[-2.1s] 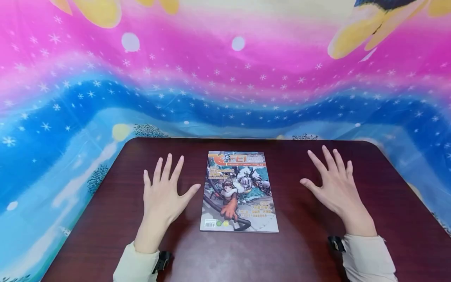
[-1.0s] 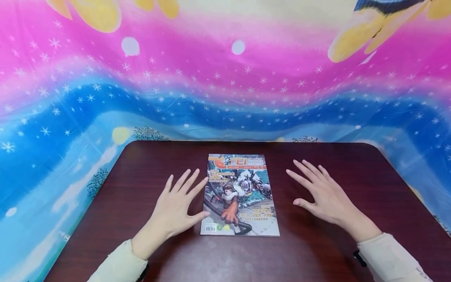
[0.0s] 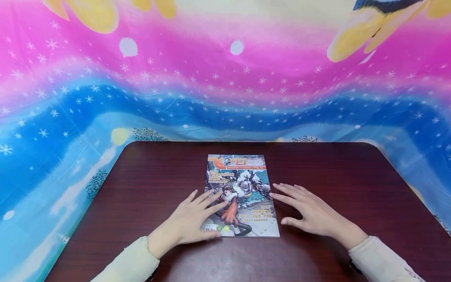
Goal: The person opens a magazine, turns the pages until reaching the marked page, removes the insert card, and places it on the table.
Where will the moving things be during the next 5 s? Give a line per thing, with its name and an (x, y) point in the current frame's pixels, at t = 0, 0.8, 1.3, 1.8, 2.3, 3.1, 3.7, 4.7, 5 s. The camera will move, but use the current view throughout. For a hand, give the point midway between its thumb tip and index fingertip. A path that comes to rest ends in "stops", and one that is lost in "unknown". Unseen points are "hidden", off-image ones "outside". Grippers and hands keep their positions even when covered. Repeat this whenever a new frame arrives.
illustrated magazine: (239, 194) (238, 194) (238, 194) (238, 194) (239, 193) (240, 191) (237, 192) (212, 192) (207, 193)
left hand: (227, 219) (227, 225) (228, 226) (248, 226) (258, 215) (251, 205) (209, 183) (149, 190) (140, 200)
right hand: (278, 209) (270, 220) (268, 220) (267, 214) (268, 208) (278, 199) (279, 202) (279, 206) (279, 206)

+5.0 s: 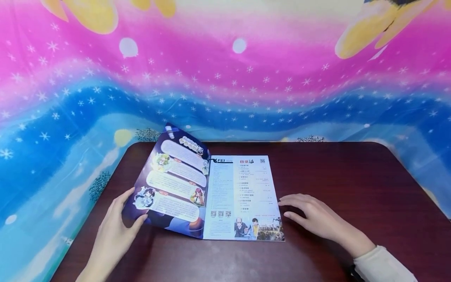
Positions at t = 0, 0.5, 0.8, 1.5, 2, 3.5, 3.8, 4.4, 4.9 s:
left hand: (141, 203) (143, 219) (145, 220) (149, 223) (149, 225) (207, 214) (231, 215) (254, 204) (248, 201)
right hand: (284, 209) (281, 213) (279, 219) (278, 224) (278, 222) (270, 205) (268, 202) (260, 196) (260, 192)

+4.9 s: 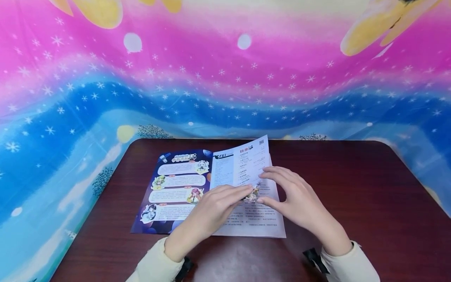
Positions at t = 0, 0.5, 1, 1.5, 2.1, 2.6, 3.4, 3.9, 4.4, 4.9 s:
left hand: (251, 197) (226, 191) (197, 188) (172, 191) (152, 203) (153, 214) (153, 219) (152, 219) (155, 216) (195, 193)
right hand: (262, 189) (269, 197) (275, 204) (276, 212) (280, 217) (279, 220) (278, 218) (275, 211) (272, 203) (265, 194)

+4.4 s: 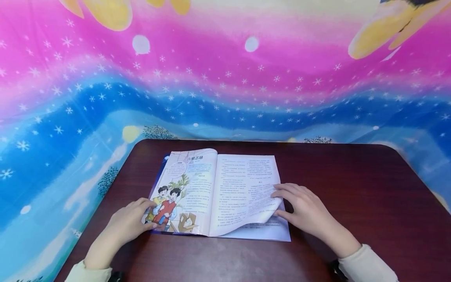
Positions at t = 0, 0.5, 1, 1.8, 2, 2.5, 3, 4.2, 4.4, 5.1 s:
left hand: (159, 217) (200, 194) (240, 200) (246, 196) (240, 194) (207, 185) (185, 190) (155, 211) (155, 214) (153, 214)
right hand: (276, 206) (270, 196) (262, 191) (257, 187) (260, 186) (271, 189) (280, 193) (283, 216) stops

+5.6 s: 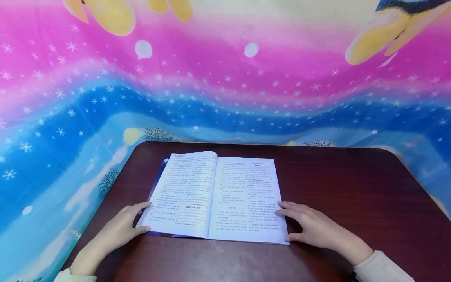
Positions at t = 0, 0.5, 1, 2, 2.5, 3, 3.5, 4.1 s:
left hand: (151, 217) (151, 218) (152, 217) (207, 215) (247, 214) (258, 216) (256, 207) (238, 200)
right hand: (283, 227) (282, 227) (281, 221) (277, 211) (274, 207) (270, 205) (268, 200) (274, 190)

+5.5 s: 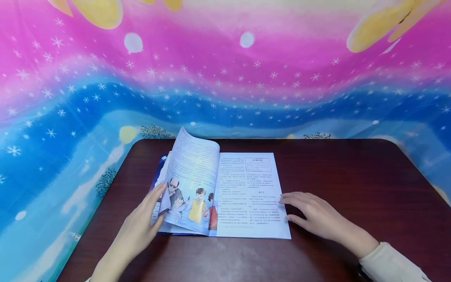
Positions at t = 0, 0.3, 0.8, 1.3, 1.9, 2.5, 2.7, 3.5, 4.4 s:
left hand: (167, 200) (163, 203) (160, 212) (155, 216) (158, 218) (156, 220) (156, 221) (192, 216) (240, 214)
right hand: (286, 211) (288, 217) (286, 222) (285, 223) (285, 221) (282, 216) (281, 215) (278, 206) (273, 202)

